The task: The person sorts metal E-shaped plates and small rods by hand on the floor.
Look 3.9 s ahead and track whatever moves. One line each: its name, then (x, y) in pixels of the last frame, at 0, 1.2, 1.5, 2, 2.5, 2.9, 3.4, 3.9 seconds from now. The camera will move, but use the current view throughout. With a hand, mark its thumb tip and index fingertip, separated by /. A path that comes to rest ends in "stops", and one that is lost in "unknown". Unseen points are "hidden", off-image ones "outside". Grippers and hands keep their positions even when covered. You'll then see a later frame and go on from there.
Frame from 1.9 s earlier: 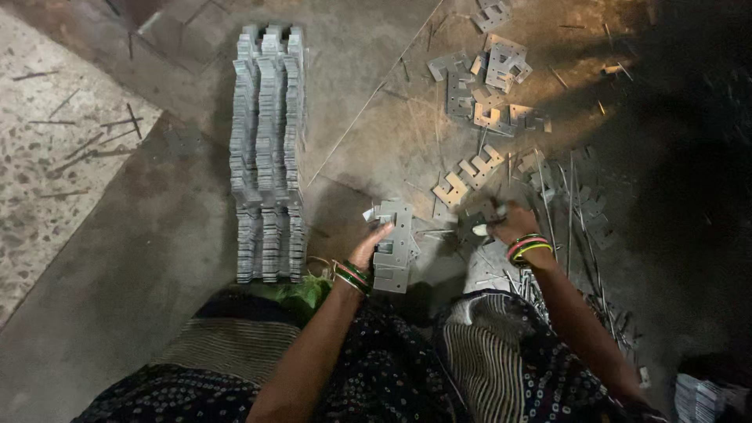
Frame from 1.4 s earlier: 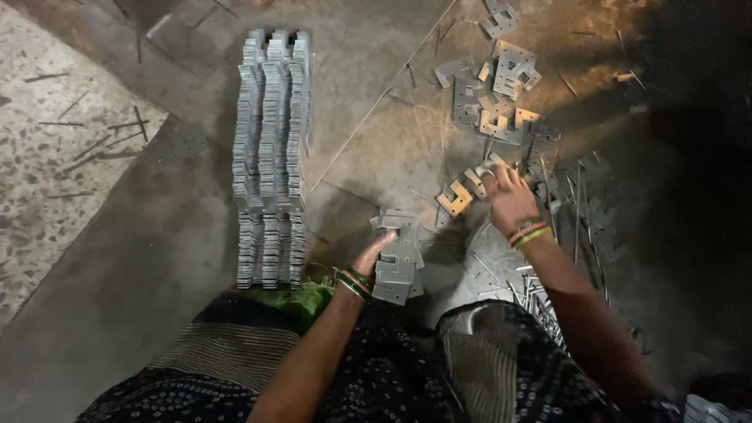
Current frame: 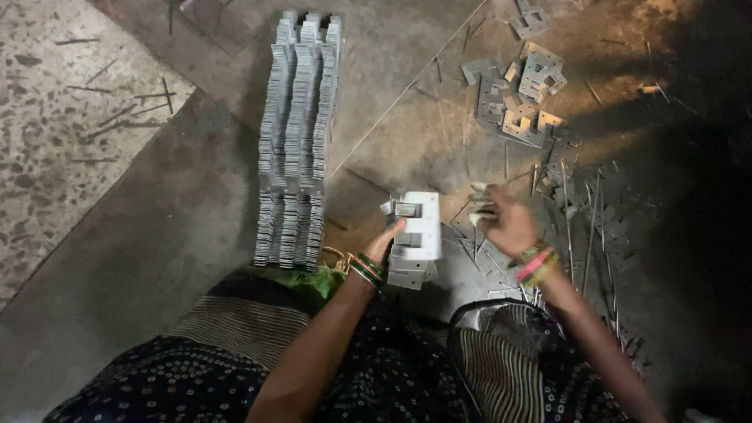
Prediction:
thick bundle of E-shaped metal plates: (415, 235) (380, 230) (403, 233) (402, 236) (416, 218) (424, 228) (433, 240) (441, 251)
E-shaped metal plate: hidden hidden (504, 235) (406, 222) hidden hidden hidden hidden
left hand: (403, 223)/(422, 231) (366, 212)/(384, 211) (392, 214)/(407, 216) (391, 218)/(403, 218) (402, 215)/(416, 212) (421, 232)/(430, 227) (450, 215)/(448, 209) (424, 213)/(423, 201)
right hand: (481, 220)/(479, 192) (502, 265)/(486, 252) (525, 248)/(518, 233) (439, 247)/(436, 234) (480, 248)/(480, 229) (409, 232)/(409, 210) (415, 253)/(421, 221) (438, 273)/(457, 239)

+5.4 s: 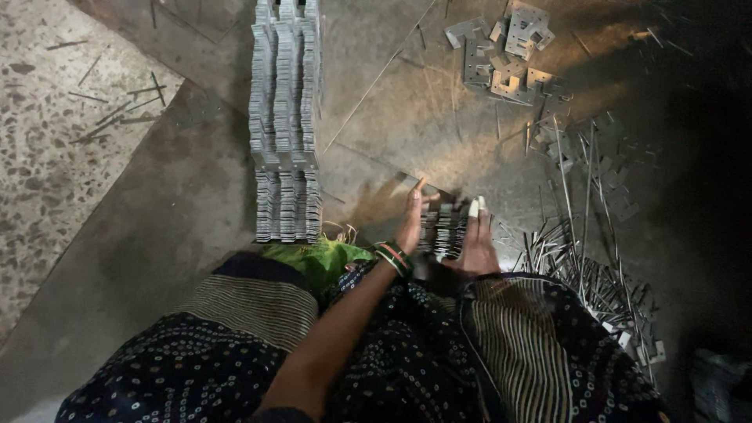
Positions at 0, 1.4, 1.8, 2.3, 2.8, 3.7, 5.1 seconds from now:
thick bundle of E-shaped metal plates: (444, 229) (452, 240) (450, 246) (432, 225) (308, 166) hidden hidden
left hand: (414, 193)/(423, 179) (417, 262)/(440, 204) (418, 240)/(439, 207) (410, 244)/(410, 189) (297, 192)/(271, 121) (335, 184)/(296, 124) (422, 254)/(419, 219)
right hand: (439, 260)/(479, 204) (461, 259)/(478, 225) (462, 263)/(477, 234) (435, 253)/(451, 215) (327, 194)/(343, 150) (418, 192)/(431, 162) (537, 65)/(545, 59)

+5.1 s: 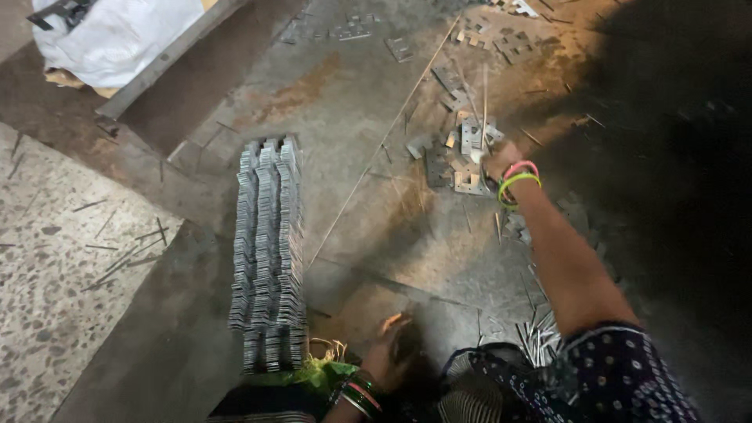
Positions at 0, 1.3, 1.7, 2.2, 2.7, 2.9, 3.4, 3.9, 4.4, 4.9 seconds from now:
long bent metal strip: (477, 106) (594, 178) (612, 204) (635, 238) (661, 276) (656, 260) (677, 260) stops
bunch of long thin metal rods: (579, 274) (579, 274) (579, 274) (579, 274) (579, 274) (579, 274) (648, 267) hidden hidden hidden
loose heap of E-shaped metal plates: (458, 159) (458, 159) (458, 159) (458, 159) (458, 159) (458, 159) (458, 159) (499, 188) (493, 202) (466, 267)
left hand: (416, 356)/(406, 318) (422, 347)/(415, 322) (410, 339)/(405, 317) (425, 342)/(420, 321) (431, 351)/(427, 329) (429, 354)/(425, 332) (422, 348)/(418, 328) (465, 226)/(445, 180) (466, 241)/(453, 190) (436, 264)/(419, 236)
right hand: (484, 157)/(490, 150) (626, 257)/(631, 258) (638, 189)/(648, 197) (596, 339)/(610, 328) (641, 379)/(672, 371) (616, 339)/(630, 320) (662, 310)/(675, 301) (578, 232)/(589, 208) (530, 231)/(525, 208) (581, 274)/(586, 277)

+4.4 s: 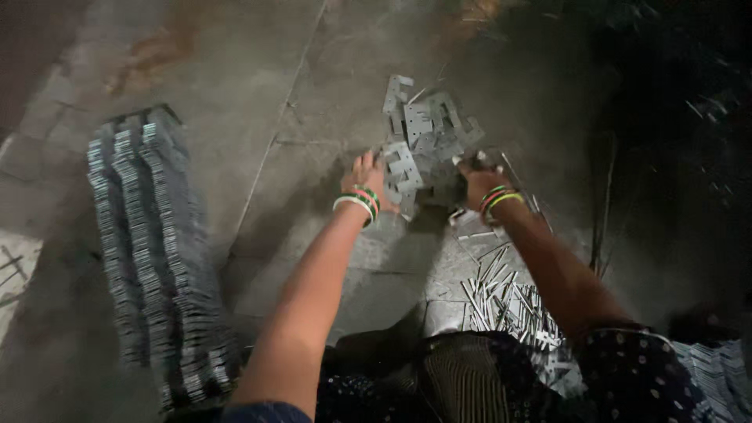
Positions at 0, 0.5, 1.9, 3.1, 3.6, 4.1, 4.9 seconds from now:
small bundle of E-shaped metal plates: hidden hidden (384, 283) (335, 299) (355, 297) (319, 307) (319, 312)
loose heap of E-shaped metal plates: (423, 165) (392, 254) (365, 287) stops
left hand: (397, 215)/(377, 156) (365, 245)/(343, 216) (356, 314)/(359, 307) (333, 298)/(336, 275) (352, 273)/(350, 259) (303, 279)/(324, 268) (297, 283)/(331, 275)
right hand: (468, 190)/(462, 164) (523, 229)/(528, 230) (418, 282)/(402, 272) (417, 230)/(427, 214) (430, 225)/(439, 209) (378, 240)/(385, 218) (364, 254)/(330, 237)

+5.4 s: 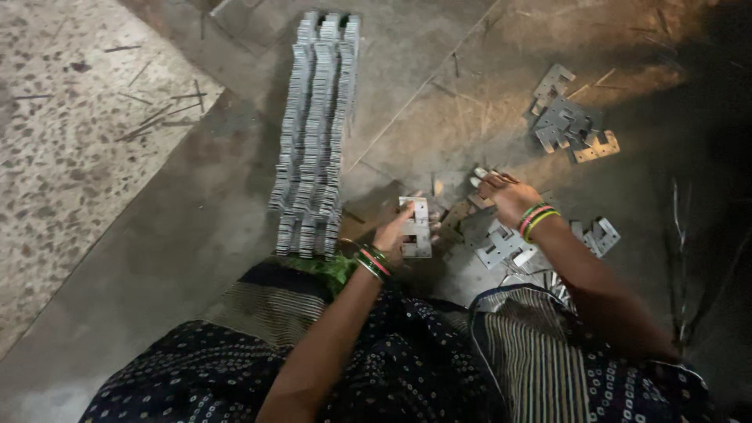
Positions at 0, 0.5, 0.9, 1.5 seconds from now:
left hand: (412, 204)/(422, 192) (417, 209)/(431, 211) (399, 194)/(431, 206) (384, 190)/(416, 198)
right hand: (499, 209)/(480, 192) (507, 193)/(507, 170) (496, 228)/(472, 202) (462, 235)/(436, 212)

